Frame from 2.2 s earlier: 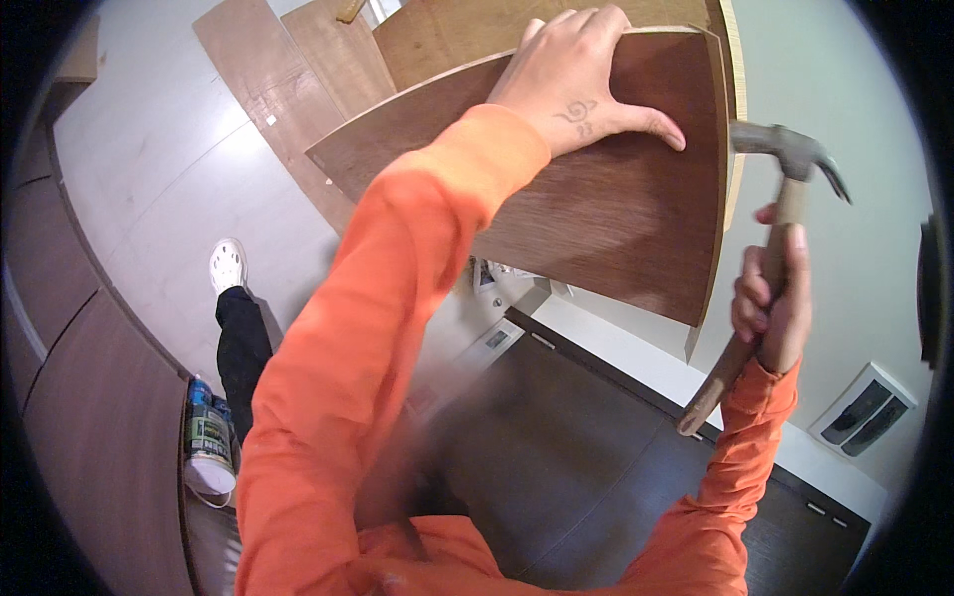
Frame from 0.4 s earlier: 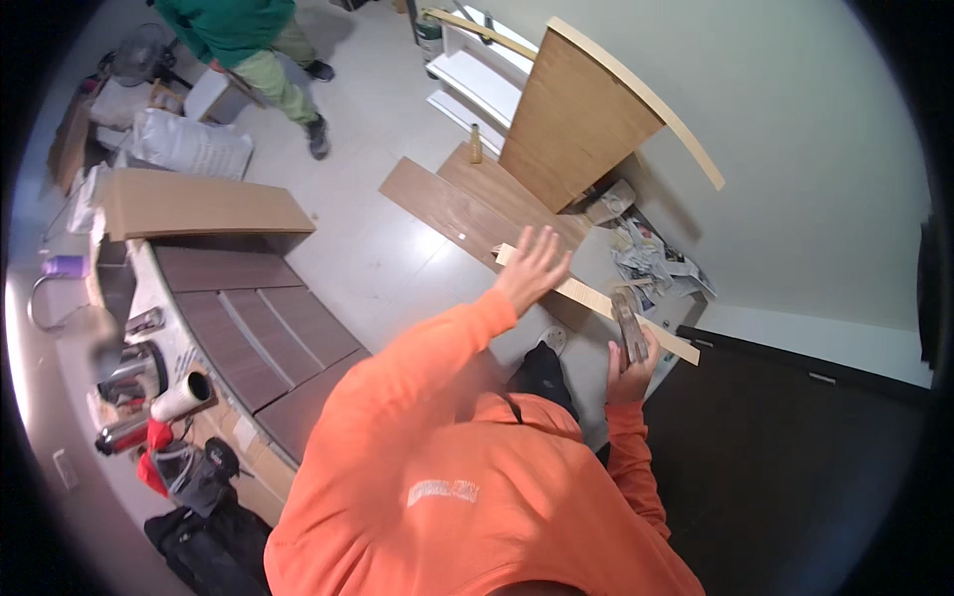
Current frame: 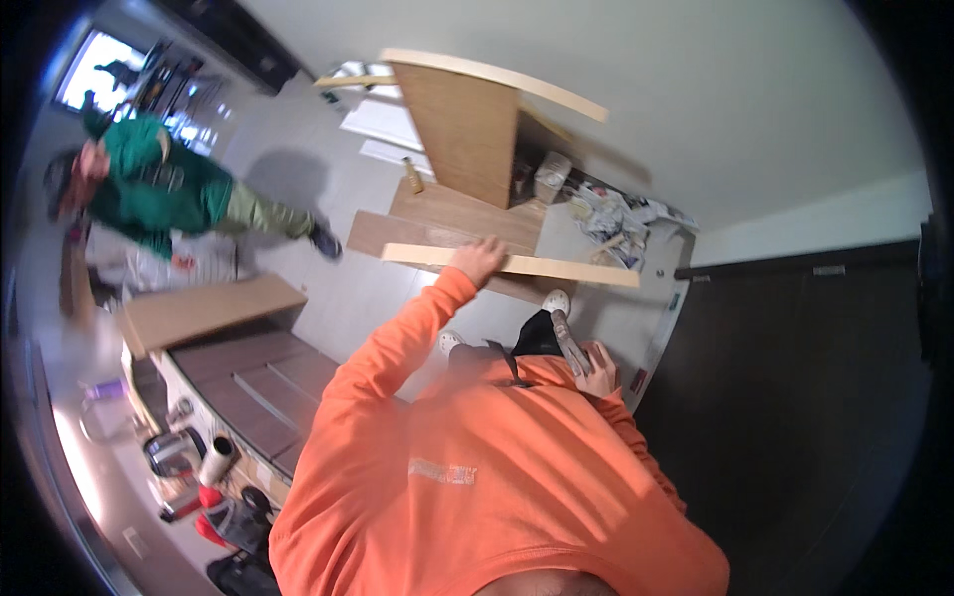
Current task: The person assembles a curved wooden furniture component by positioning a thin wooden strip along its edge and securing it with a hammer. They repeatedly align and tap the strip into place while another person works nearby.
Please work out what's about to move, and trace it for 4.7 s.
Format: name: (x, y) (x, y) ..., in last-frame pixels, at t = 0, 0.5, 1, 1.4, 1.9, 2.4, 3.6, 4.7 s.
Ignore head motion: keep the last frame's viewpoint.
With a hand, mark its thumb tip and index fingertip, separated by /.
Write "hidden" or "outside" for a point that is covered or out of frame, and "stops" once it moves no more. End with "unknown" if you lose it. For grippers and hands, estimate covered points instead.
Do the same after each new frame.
claw hammer with wooden handle: (577, 350) (637, 353) (655, 362) (670, 344) (667, 343) (662, 339) (548, 312) (596, 338)
dark brown plywood panel with edge strip: (514, 273) (584, 239) (656, 215) (674, 187) (676, 180) (670, 167) (656, 165) (656, 165)
light brown plywood panel with edge strip: (465, 131) (465, 131) (465, 131) (465, 131) (465, 131) (465, 131) (481, 130) (499, 204)
left hand: (491, 259)/(496, 247) (579, 223)/(617, 215) (663, 191)/(692, 194) (691, 154)/(712, 160) (685, 137)/(698, 133) (686, 130)/(694, 126) (460, 78)/(472, 67) (456, 166)/(469, 147)
right hand: (576, 357)/(582, 348) (623, 359)/(628, 365) (642, 361)/(645, 369) (655, 341)/(658, 349) (655, 339)/(657, 348) (650, 338)/(652, 348) (538, 313)/(550, 318) (586, 345)/(595, 348)

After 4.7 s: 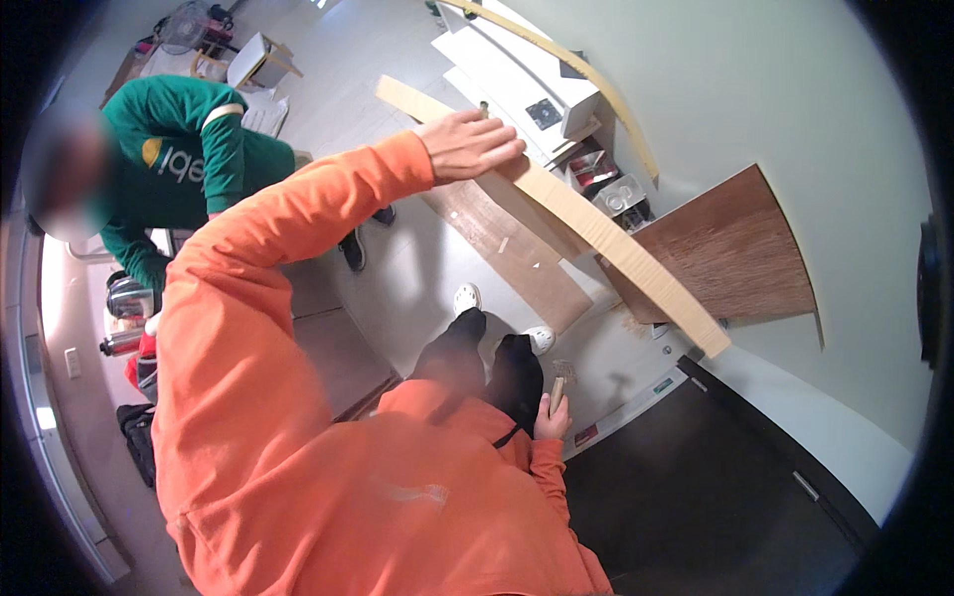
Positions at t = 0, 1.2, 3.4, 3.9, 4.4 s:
claw hammer with wooden handle: (558, 393) (579, 298) (635, 356) (641, 344) (631, 355)
light brown plywood panel with edge strip: (537, 209) (511, 240) hidden hidden (529, 221)
left hand: (492, 157)/(517, 143) (419, 166)/(405, 146) unknown
right hand: (544, 395)/(552, 402) (566, 304)/(589, 291) (637, 311)/(672, 317) (644, 311)/(669, 316) (633, 324)/(660, 324)

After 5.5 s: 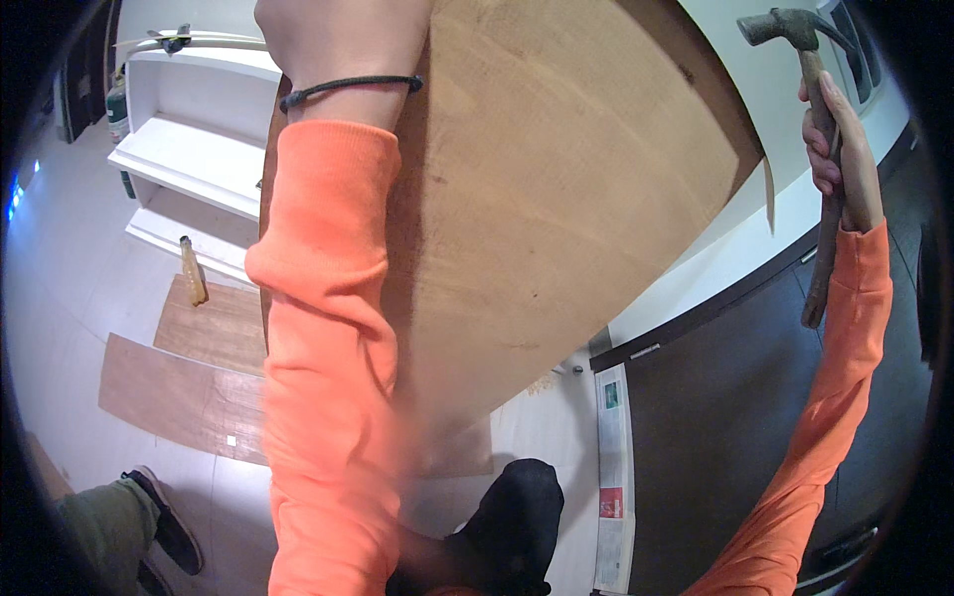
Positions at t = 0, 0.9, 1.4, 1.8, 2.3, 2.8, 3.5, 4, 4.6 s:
claw hammer with wooden handle: (829, 149) (834, 84) (780, 19) outside outside (804, 66) (817, 192) (826, 228) (874, 267)
light brown plywood panel with edge strip: (529, 209) (516, 198) (465, 207) (465, 198) (502, 188) (566, 156) (834, 401) hidden (907, 363)

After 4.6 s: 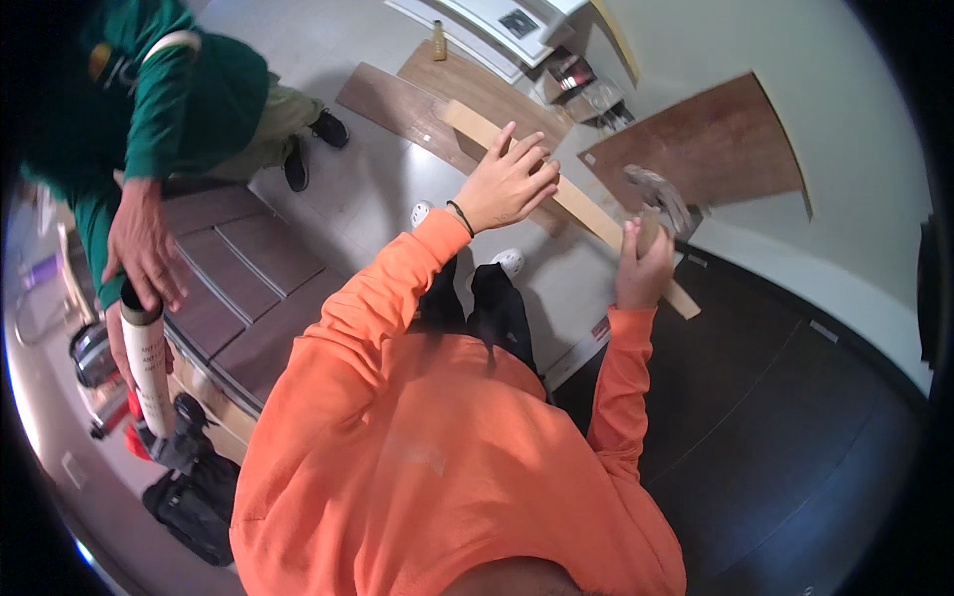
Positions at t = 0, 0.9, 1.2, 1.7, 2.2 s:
claw hammer with wooden handle: (651, 223) (621, 311) (636, 294) (614, 326) (591, 318)
light brown plywood panel with edge strip: (559, 194) (589, 205) (565, 189) (570, 157) (567, 166)
left hand: (550, 191)/(552, 166) (604, 219)/(591, 212) (610, 206)/(593, 198) (600, 200)/(587, 191) (577, 217)/(570, 201)
right hand: (630, 227)/(640, 231) (611, 313)/(604, 301) (628, 292)/(611, 284) (606, 319)/(594, 312) (584, 314)/(582, 308)

